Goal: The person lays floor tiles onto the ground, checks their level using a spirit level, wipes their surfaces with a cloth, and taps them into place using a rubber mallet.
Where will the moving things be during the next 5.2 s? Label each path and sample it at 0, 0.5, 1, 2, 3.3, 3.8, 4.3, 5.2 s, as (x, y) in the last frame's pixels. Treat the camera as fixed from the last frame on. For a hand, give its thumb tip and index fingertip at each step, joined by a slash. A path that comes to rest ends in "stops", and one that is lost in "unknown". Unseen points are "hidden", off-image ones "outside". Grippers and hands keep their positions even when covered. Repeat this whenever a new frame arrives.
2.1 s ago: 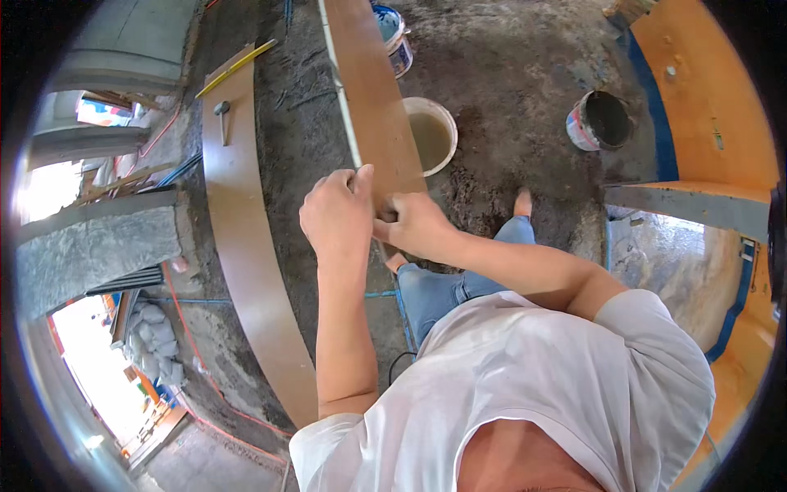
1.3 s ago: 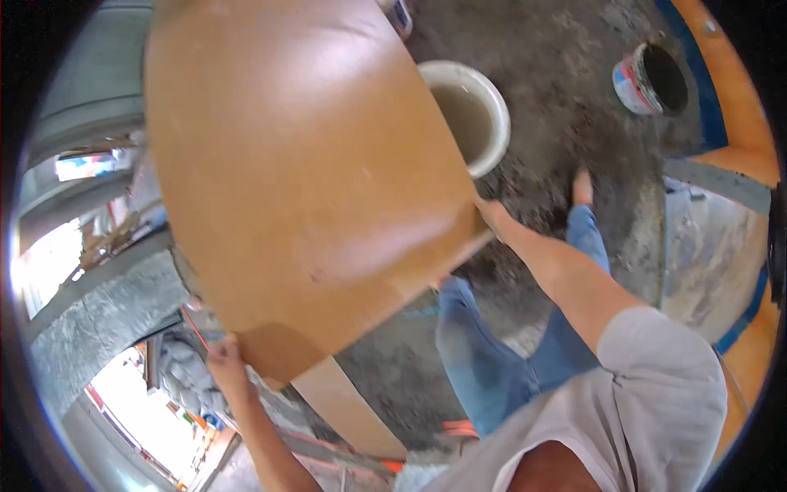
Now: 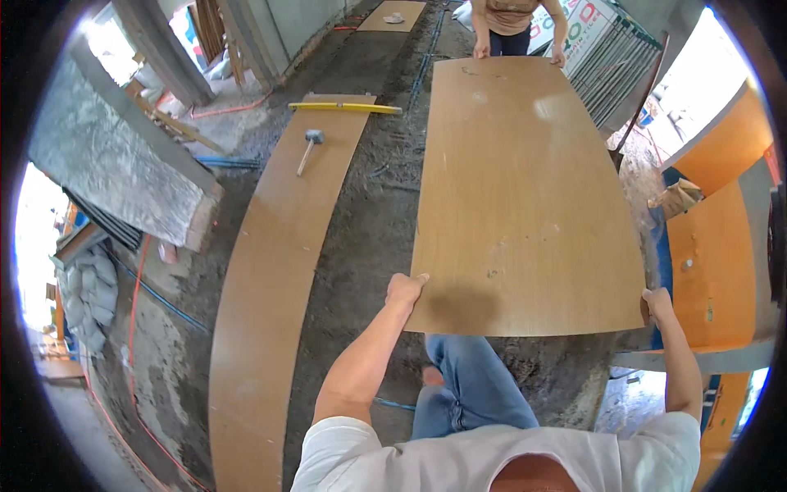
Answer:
large wood-grain floor tile: (516, 172) (444, 103) (431, 56) (415, 21) (377, 30) (370, 63) (375, 60) (364, 64)
left hand: (425, 277)/(414, 285) (354, 196)/(350, 203) (355, 112)/(348, 121) (368, 48)/(363, 55) (324, 41)/(321, 46) (313, 71)/(309, 75) (310, 75)/(307, 78) (305, 81)/(304, 84)
right hand: (645, 289)/(644, 302) (566, 215)/(570, 228) (533, 118)/(538, 127) (502, 43)/(511, 51) (413, 51)/(417, 60) (397, 77)/(398, 85) (404, 68)/(406, 75) (388, 73)/(390, 80)

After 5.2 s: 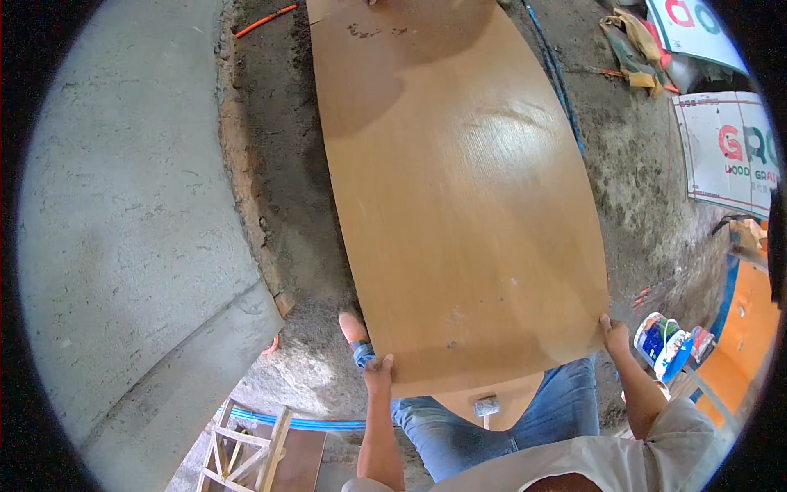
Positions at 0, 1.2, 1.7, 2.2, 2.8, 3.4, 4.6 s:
large wood-grain floor tile: (455, 178) (445, 187) (449, 185) (447, 190) (446, 188) (451, 214) (447, 285)
left hand: (391, 358)/(391, 359) (381, 340)/(378, 338) (381, 330)/(380, 329) (380, 327)/(371, 319) (377, 329)/(351, 319) (383, 322)/(364, 313) (377, 312)/(348, 315)
right hand: (603, 315)/(604, 328) (585, 309)/(586, 319) (576, 305)/(578, 315) (564, 300)/(564, 307) (559, 294)/(560, 298) (557, 288)/(557, 299) (555, 280)/(554, 289)

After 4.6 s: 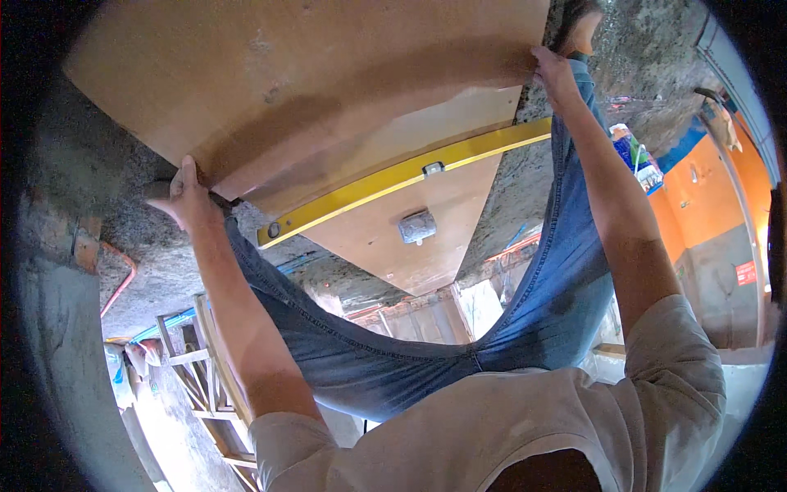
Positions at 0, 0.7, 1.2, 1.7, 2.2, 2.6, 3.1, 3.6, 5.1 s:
large wood-grain floor tile: (307, 55) (303, 62) (320, 32) outside hidden hidden hidden hidden hidden
left hand: (191, 161)/(161, 188) (191, 153)/(197, 155) (192, 159)/(171, 181) (226, 132)/(206, 149) (257, 120)/(234, 135) (228, 189)/(211, 179) (159, 429)/(86, 365) unknown
right hand: (534, 47)/(528, 60) (530, 54)/(527, 57) (520, 64)/(518, 59) (545, 61)/(541, 61) (464, 84)/(471, 68) (581, 145)/(596, 115) (606, 203)/(619, 195) (665, 209)/(666, 197) unknown

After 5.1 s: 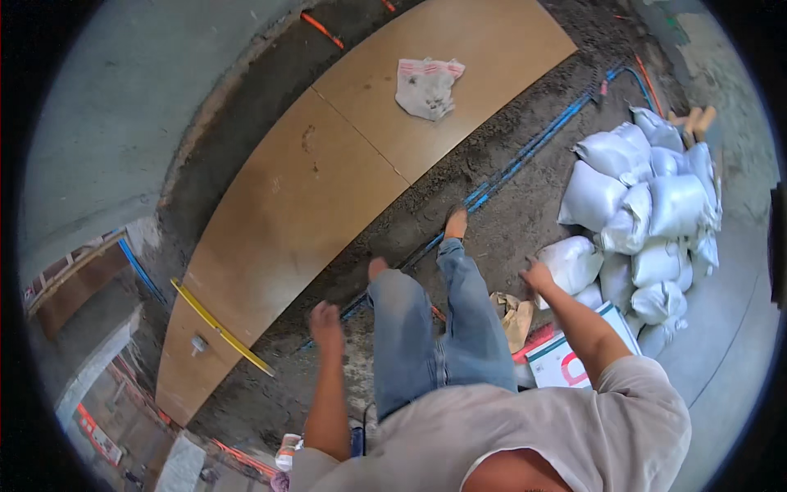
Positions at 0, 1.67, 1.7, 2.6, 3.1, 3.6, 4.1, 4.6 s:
white cloth rag: (427, 87) (389, 311) (382, 318) (307, 404) (301, 437) (276, 442) (240, 431) (239, 404)
left hand: (332, 307)/(324, 302) (354, 343)/(370, 302) (345, 355)/(359, 316) (312, 470)/(296, 457) (296, 481)/(288, 467) (264, 469)/(266, 460) (231, 450)/(231, 443) (231, 410)/(233, 406)
right hand: (521, 272)/(527, 255) (399, 342)/(381, 308) (394, 355)/(373, 321) (294, 474)/(290, 465) (286, 472)/(281, 462) (277, 470)/(268, 467) (224, 442)/(227, 439) (232, 419)/(237, 418)

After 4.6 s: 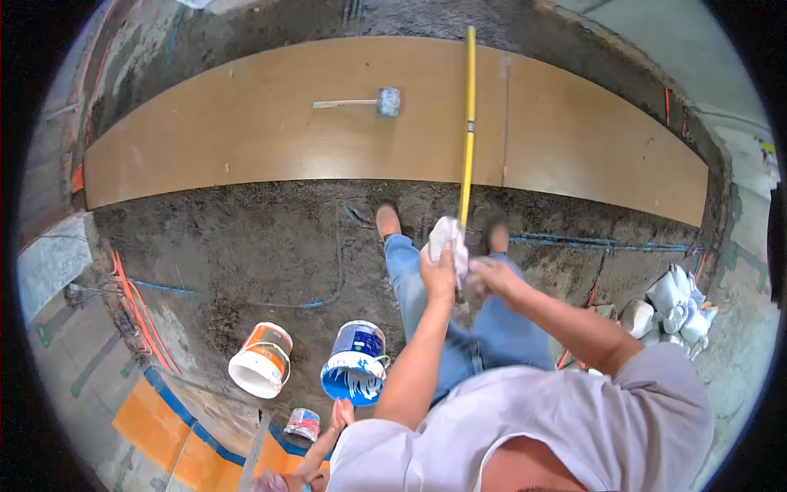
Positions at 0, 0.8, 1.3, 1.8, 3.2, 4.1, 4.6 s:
white cloth rag: (449, 246) (326, 236) (337, 150) (475, 312) (587, 247) (513, 97) (581, 167)
rubber mallet with wooden handle: (371, 102) (376, 107) (423, 185) (502, 338) (626, 296) (622, 169) (643, 163)
left hand: (445, 245)/(435, 241) (327, 234)/(325, 234) (333, 144)/(333, 140) (484, 330)/(496, 309) (584, 233)/(585, 231) (517, 96)/(510, 86) (570, 176)/(573, 170)
right hand: (472, 264)/(466, 269) (352, 104)/(361, 105) (421, 215)/(423, 207) (498, 372)/(504, 364) (621, 313)/(620, 313) (619, 186)/(618, 181) (635, 177)/(635, 174)

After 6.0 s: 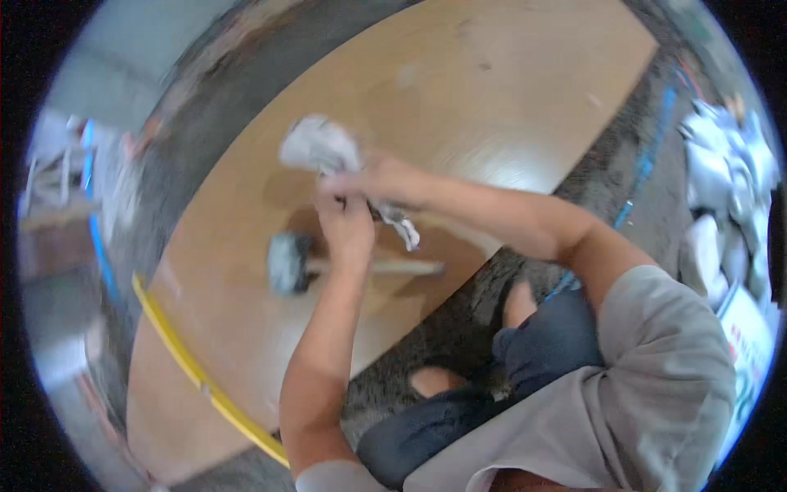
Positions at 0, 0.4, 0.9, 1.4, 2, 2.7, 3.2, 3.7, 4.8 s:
white cloth rag: (330, 154) (371, 131) (531, 9) (567, 24) (603, 52) (649, 149) (339, 103) (552, 141) (516, 115)
rubber mallet with wooden handle: (326, 264) (326, 264) (326, 264) (326, 264) (326, 264) (326, 264) (326, 264) (324, 255) (295, 270)
left hand: (353, 180)/(341, 168) (325, 152)/(306, 144) (336, 152)/(314, 148) (335, 156)/(317, 152) (331, 151)/(312, 145) (331, 150)/(314, 143) (315, 137)/(298, 134) (309, 251)/(272, 229) (291, 262)/(302, 224)
right hand: (339, 163)/(326, 149) (376, 161)/(362, 129) (499, 32)/(502, 31) (538, 26)/(532, 19) (585, 60)/(587, 63) (643, 156)/(647, 148) (367, 113)/(355, 103) (568, 164)/(563, 148) (523, 140)/(517, 123)

